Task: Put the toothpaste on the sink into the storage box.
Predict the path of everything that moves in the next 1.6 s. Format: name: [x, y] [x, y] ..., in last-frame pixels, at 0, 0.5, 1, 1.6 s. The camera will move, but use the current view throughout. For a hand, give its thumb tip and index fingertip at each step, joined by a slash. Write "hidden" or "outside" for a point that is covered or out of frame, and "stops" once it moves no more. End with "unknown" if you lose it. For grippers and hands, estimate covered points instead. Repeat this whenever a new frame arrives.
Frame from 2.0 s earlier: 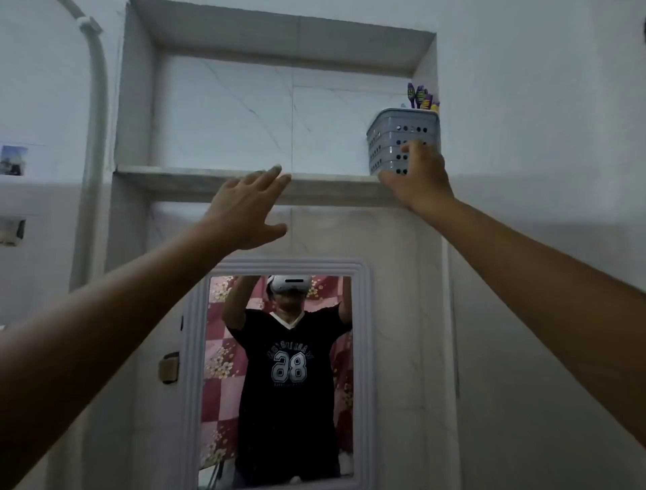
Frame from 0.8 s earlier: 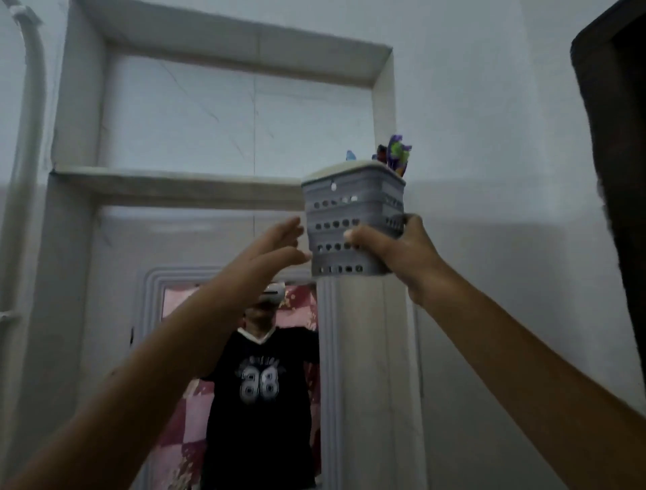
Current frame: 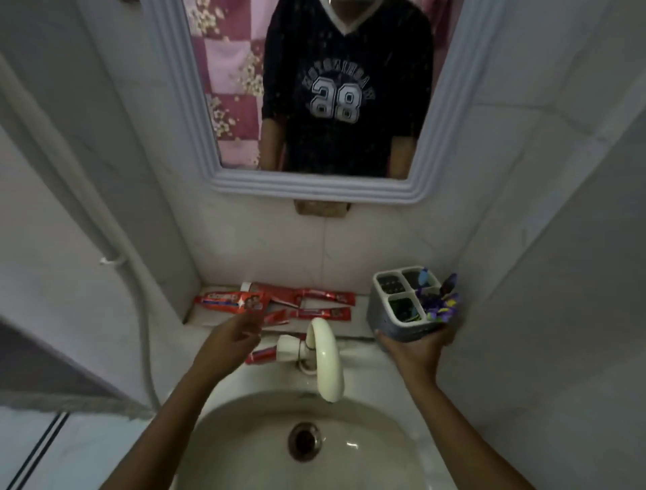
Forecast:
small red toothpaste tube: [265, 355] [266, 352] [249, 335] [260, 350]
left hand: [254, 342]/[263, 325] [262, 352]/[258, 353] [248, 351]/[245, 333] [231, 299]/[228, 294]
right hand: [375, 338]/[428, 316] [368, 327]/[410, 308] stops

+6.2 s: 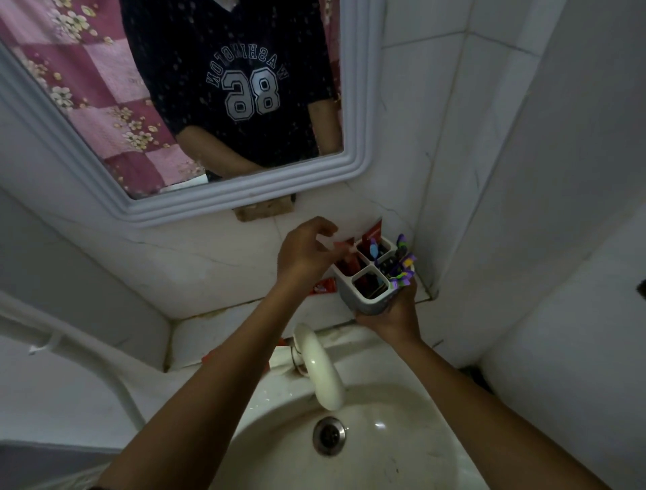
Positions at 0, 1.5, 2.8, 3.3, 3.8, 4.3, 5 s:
small red toothpaste tube: [322, 287] [364, 279] hidden hidden hidden hidden hidden
small red toothpaste tube: [208, 357] [208, 357] [360, 273] [364, 281] stops
small red toothpaste tube: [280, 343] hidden hidden [257, 368] [267, 280] [341, 234] [349, 258]
left hand: [353, 246]/[337, 231] [366, 268]/[361, 260] [373, 284]/[361, 260] [260, 371]/[254, 362] [275, 291]/[268, 276] [356, 247]/[342, 232] [349, 255]/[350, 252]
right hand: [354, 316]/[387, 271] [353, 315]/[391, 277] [353, 316]/[387, 283] [349, 318]/[383, 278] [348, 316]/[385, 275] [351, 319]/[385, 284] [351, 318]/[387, 281]

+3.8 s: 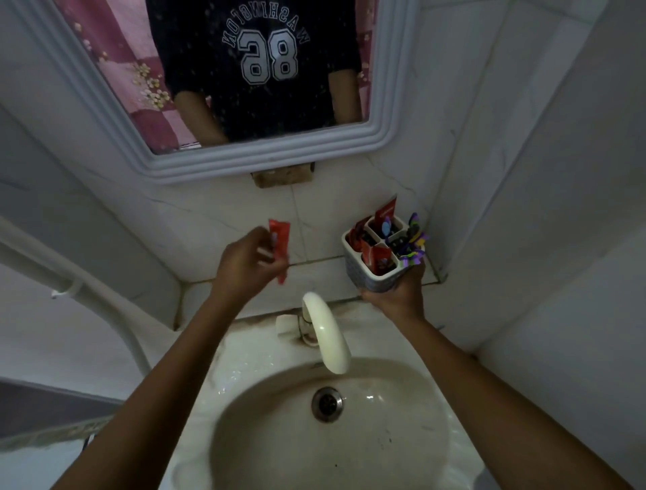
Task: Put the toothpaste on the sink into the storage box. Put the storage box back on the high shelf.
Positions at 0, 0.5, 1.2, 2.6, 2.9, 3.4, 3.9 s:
small red toothpaste tube: [280, 249] [358, 207] [362, 233] hidden hidden hidden hidden
left hand: [288, 259]/[281, 244] [372, 222]/[359, 206] [362, 230]/[364, 227] unknown

